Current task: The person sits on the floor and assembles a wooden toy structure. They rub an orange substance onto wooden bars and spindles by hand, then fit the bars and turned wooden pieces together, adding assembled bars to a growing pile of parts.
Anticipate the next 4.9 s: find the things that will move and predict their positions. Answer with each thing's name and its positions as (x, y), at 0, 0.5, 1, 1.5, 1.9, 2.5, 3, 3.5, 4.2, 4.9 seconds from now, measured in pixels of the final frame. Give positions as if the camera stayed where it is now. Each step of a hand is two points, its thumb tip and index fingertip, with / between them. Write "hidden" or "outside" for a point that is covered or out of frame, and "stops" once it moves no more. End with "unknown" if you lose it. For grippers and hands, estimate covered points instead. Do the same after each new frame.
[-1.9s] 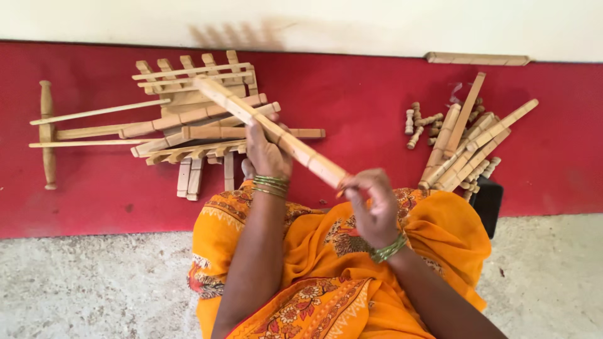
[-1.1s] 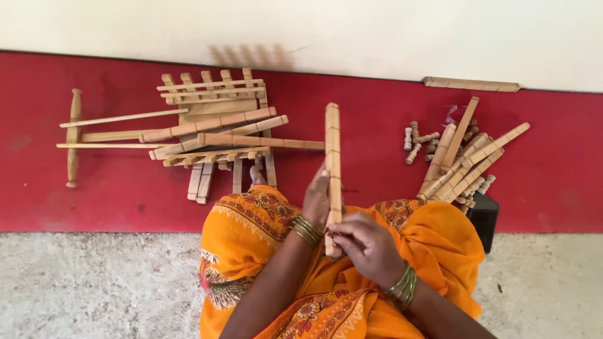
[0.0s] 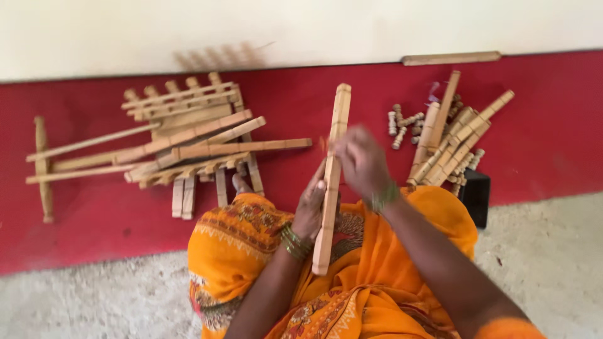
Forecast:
pale grooved wooden bar: (333, 177) (320, 166) (321, 168) (332, 174) (336, 173) (324, 168) (322, 166) (338, 172) (317, 164) (320, 164)
small orange rag: (327, 145) (314, 221) (326, 234) (326, 153) (333, 125) (337, 223) (313, 251) (344, 85) (320, 243) (314, 173)
left hand: (320, 179)/(325, 158) (308, 175)/(311, 153) (314, 176)/(326, 160) (319, 179)/(330, 161) (324, 181)/(334, 159) (326, 184)/(325, 156) (311, 174)/(319, 154) (328, 175)/(334, 154) (320, 173)/(315, 150) (313, 170)/(329, 179)
right hand: (336, 144)/(336, 150) (320, 224)/(315, 224) (338, 240)/(333, 236) (339, 153)/(332, 155) (344, 124)/(347, 133) (351, 229)/(344, 220) (331, 253)/(318, 248) (355, 80)/(349, 81) (336, 246)/(330, 242) (314, 182)/(309, 181)

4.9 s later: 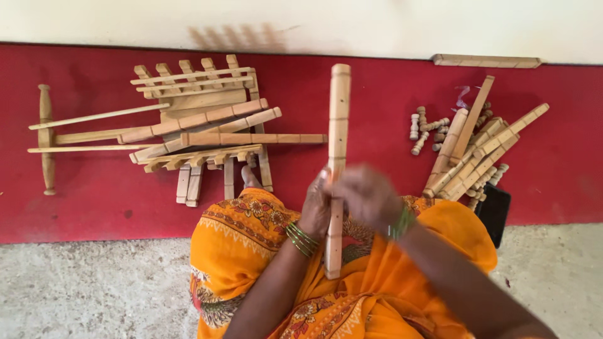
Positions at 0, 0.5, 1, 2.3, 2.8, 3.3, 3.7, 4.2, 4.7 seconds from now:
pale grooved wooden bar: (337, 169) (327, 168) (224, 125) (183, 119) stops
tan flat wooden bar: (472, 120) (472, 120) (472, 120) (480, 109) (419, 87) (314, 145) (328, 149) (319, 128) (325, 125)
small orange rag: (331, 179) (316, 184) (354, 170) hidden (432, 132) (392, 142) (376, 156) (345, 133) (354, 142)
left hand: (328, 174)/(344, 184) (316, 171)/(329, 161) (232, 118)/(216, 119) (300, 130)/(285, 120) (324, 138)/(311, 118) (336, 152)/(329, 135) (332, 157)/(327, 136) (308, 133)/(299, 110) (311, 130)/(301, 110)
right hand: (329, 189)/(324, 187) (326, 195)/(320, 189) (359, 170)/(358, 164) (459, 144)/(477, 140) (421, 132)/(426, 124) (389, 143)/(384, 137) (381, 145)/(372, 150) (349, 126)/(343, 113) (355, 134)/(352, 118)

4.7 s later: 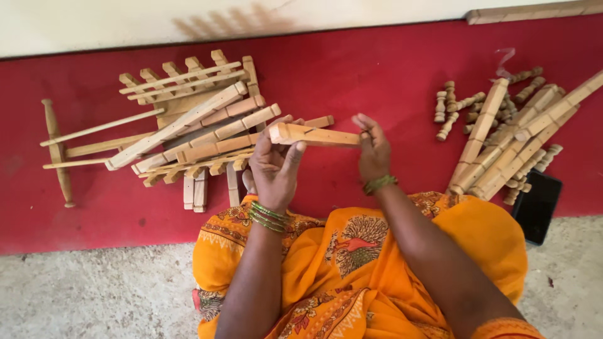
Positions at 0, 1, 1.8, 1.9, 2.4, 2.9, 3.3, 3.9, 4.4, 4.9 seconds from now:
tan flat wooden bar: (318, 137) (295, 157) (302, 151) (300, 153) (334, 152) (325, 179) (321, 165) (301, 176) (339, 182) (399, 200)
small orange rag: (364, 137) (329, 150) (315, 142) (313, 143) (379, 138) (315, 158) (370, 147) (308, 152) (374, 150) (381, 147)
left hand: (303, 142)/(291, 119) (282, 152)/(275, 132) (287, 152)/(277, 131) (286, 156)/(275, 132) (293, 152)/(279, 132) (309, 182)/(287, 166) (293, 162)/(278, 153) (292, 169)/(275, 159) (315, 165)/(305, 157) (344, 181)/(337, 160)
right hand: (364, 129)/(361, 110) (328, 147)/(327, 145) (319, 146)/(320, 136) (317, 147)/(317, 137) (378, 133)/(376, 129) (313, 185)/(312, 177) (368, 148)/(365, 139) (317, 163)/(312, 161) (375, 156)/(373, 137) (381, 144)/(376, 136)

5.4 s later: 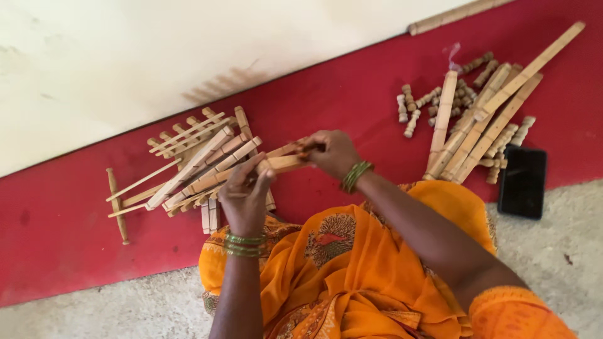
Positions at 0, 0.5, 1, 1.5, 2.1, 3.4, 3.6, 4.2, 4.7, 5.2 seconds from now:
tan flat wooden bar: (290, 162) (300, 162) (304, 160) (288, 173) (295, 168) (292, 166) (292, 165) (287, 165) (290, 168) (293, 169)
small orange rag: (306, 151) (300, 149) (338, 147) (287, 163) (342, 146) (272, 158) (275, 156) (334, 145) (316, 159) (310, 164)
left hand: (270, 166)/(263, 156) (287, 174)/(278, 161) (273, 172)/(266, 163) (287, 185)/(274, 168) (279, 182)/(268, 172) (270, 177)/(261, 165) (269, 178)/(261, 166) (262, 175)/(254, 164) (270, 177)/(261, 164) (283, 179)/(272, 166)
right hand: (304, 154)/(303, 152) (303, 155)/(297, 149) (339, 152)/(340, 152) (296, 174)/(293, 170) (342, 147)/(341, 145) (288, 172)/(283, 171) (286, 172)/(282, 170) (339, 140)/(336, 137) (329, 156)/(325, 147) (312, 165)/(298, 148)

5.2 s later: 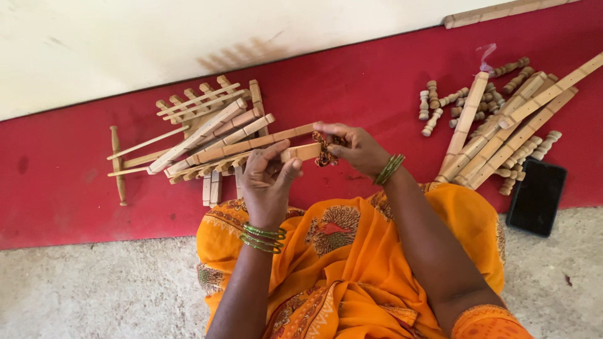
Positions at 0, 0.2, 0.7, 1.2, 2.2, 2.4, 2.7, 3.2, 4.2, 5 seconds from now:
tan flat wooden bar: (309, 151) (308, 150) (307, 147) (306, 146) (281, 142) (279, 136) (273, 134) (259, 140) (262, 142) (259, 135)
small orange rag: (325, 149) (321, 150) (327, 139) (313, 141) (318, 140) (341, 137) (352, 140) (249, 143) (348, 140) (277, 138)
left hand: (297, 159)/(287, 144) (294, 159)/(284, 143) (291, 154)/(281, 141) (290, 151)/(281, 139) (246, 151)/(238, 141) (237, 146)/(229, 136) (241, 141)/(236, 131) stops
right hand: (327, 150)/(314, 130) (326, 148)/(318, 142) (335, 131)/(330, 120) (318, 139)/(313, 135) (316, 140)/(313, 140) (341, 138)/(339, 137) (350, 137)/(348, 134) (260, 145)/(254, 142) (346, 140)/(349, 138) (281, 141)/(277, 139)

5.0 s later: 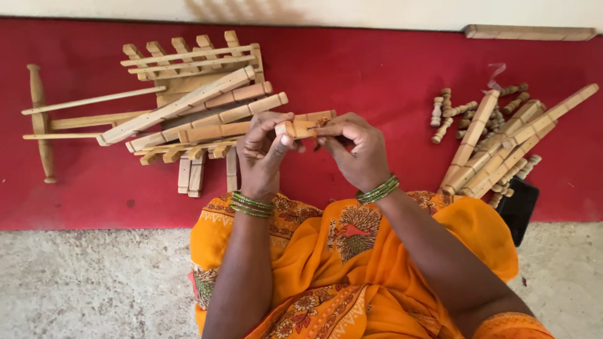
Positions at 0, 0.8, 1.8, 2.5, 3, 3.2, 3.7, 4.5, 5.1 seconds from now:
tan flat wooden bar: (312, 128) (323, 130) (301, 137) (310, 139) (303, 145) (295, 142) (298, 126) (307, 156) (294, 159)
small orange rag: (320, 132) (367, 137) (314, 132) (365, 141) (308, 145) (293, 141) (342, 135) (364, 146) (296, 158)
left hand: (286, 137)/(282, 120) (300, 138)/(292, 116) (280, 138)/(279, 127) (272, 132)/(270, 117) (277, 138)/(286, 130) (273, 136)/(283, 126) (257, 123)/(272, 113) (287, 140)/(268, 146) (271, 142)/(282, 144)
right hand: (324, 136)/(321, 133) (369, 132)/(369, 129) (320, 136)/(319, 133) (367, 135)/(367, 129) (317, 142)/(319, 137) (295, 150)/(299, 147) (345, 131)/(342, 131) (367, 140)/(370, 137) (298, 157)/(298, 154)

